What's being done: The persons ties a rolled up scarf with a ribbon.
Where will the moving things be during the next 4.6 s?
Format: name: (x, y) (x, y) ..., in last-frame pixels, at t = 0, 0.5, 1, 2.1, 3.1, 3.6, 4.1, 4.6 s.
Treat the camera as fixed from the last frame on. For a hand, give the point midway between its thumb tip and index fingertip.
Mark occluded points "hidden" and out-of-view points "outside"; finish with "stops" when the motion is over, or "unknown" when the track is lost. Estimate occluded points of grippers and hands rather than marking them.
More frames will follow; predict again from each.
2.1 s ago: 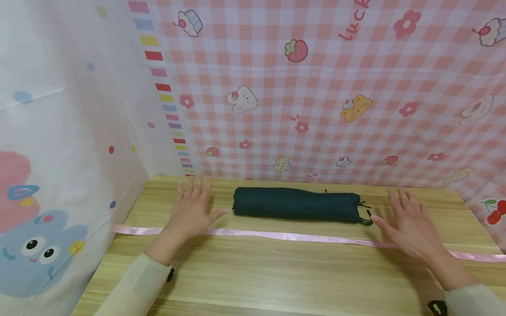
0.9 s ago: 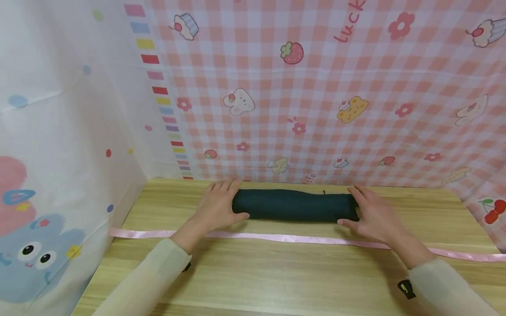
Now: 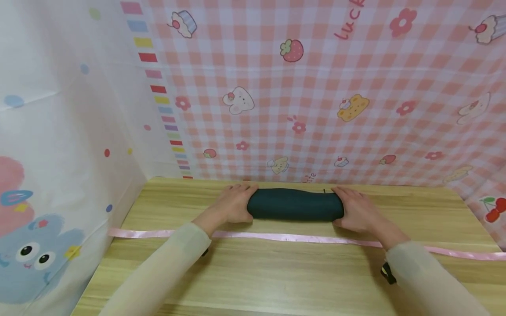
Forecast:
rolled dark green scarf: (295, 205) (295, 205) (296, 205) (300, 197) (309, 207) (306, 219) (301, 231) (300, 234)
left hand: (254, 200) (253, 201) (251, 203) (250, 188) (268, 169) (282, 169) (289, 178) (292, 182)
right hand: (327, 203) (326, 204) (328, 205) (338, 202) (345, 238) (330, 264) (314, 279) (306, 283)

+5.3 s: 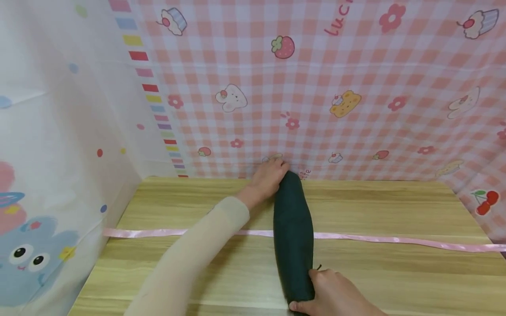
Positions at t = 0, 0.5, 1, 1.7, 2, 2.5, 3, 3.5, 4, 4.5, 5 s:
left hand: (282, 171) (279, 174) (263, 169) (239, 189) (235, 203) (236, 218) (227, 232) (223, 233) (224, 226) (235, 215) (247, 207)
right hand: (296, 288) (311, 246) (335, 218) (347, 211) (344, 220) (338, 232) (339, 238) (341, 239) (344, 232) (342, 218) (336, 208)

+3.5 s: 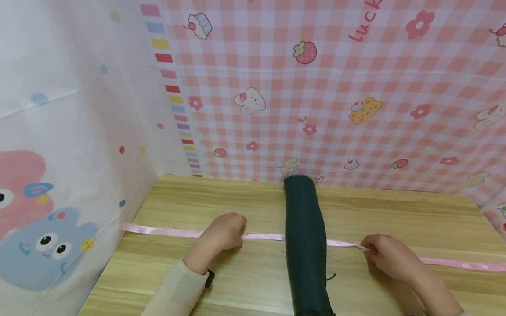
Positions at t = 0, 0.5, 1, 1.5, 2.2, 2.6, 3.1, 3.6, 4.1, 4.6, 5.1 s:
pink satin ribbon: (330, 242) (330, 241) (330, 238) (331, 237) (331, 230) (329, 225) (314, 211) (314, 216) stops
left hand: (235, 234) (237, 227) (248, 217) (261, 210) (279, 203) (290, 203) (305, 208) stops
right hand: (356, 247) (359, 241) (357, 226) (352, 215) (337, 206) (326, 203) (313, 205) (310, 208) stops

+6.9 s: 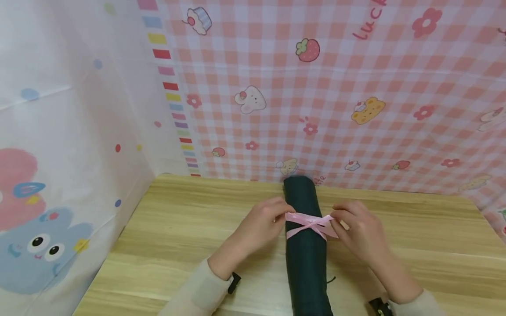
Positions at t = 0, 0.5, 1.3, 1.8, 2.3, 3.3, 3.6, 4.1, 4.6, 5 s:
pink satin ribbon: (310, 224) (308, 225) (307, 229) stops
left hand: (289, 212) (272, 213) (240, 208) (224, 210) (211, 218) (193, 219) (188, 219) (178, 220) (169, 220) (197, 206)
right hand: (325, 216) (341, 219) (373, 220) (385, 224) (393, 232) (410, 239) (423, 241) (428, 239) (432, 241) (413, 229)

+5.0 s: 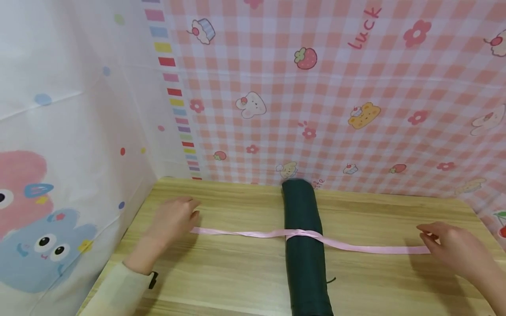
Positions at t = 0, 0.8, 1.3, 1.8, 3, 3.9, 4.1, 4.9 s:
left hand: (199, 208) (249, 206) (268, 221) (268, 236) (269, 225) (271, 216) (271, 216) (271, 225)
right hand: (410, 231) (360, 225) (334, 234) (332, 245) (335, 236) (336, 230) (338, 230) (340, 225)

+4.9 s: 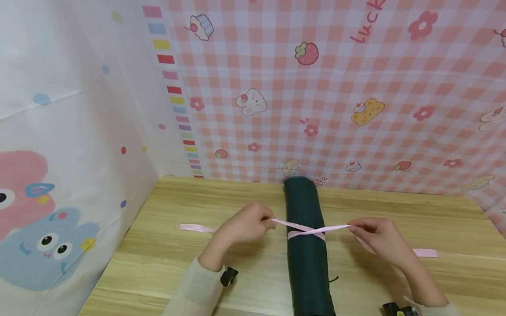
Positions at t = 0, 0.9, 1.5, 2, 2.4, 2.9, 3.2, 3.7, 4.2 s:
left hand: (272, 224) (280, 221) (274, 212) (275, 206) (277, 206) (282, 198) (282, 196) (289, 197) (296, 194)
right hand: (343, 224) (348, 234) (344, 229) (341, 224) (340, 221) (342, 208) (339, 206) (337, 199) (326, 195)

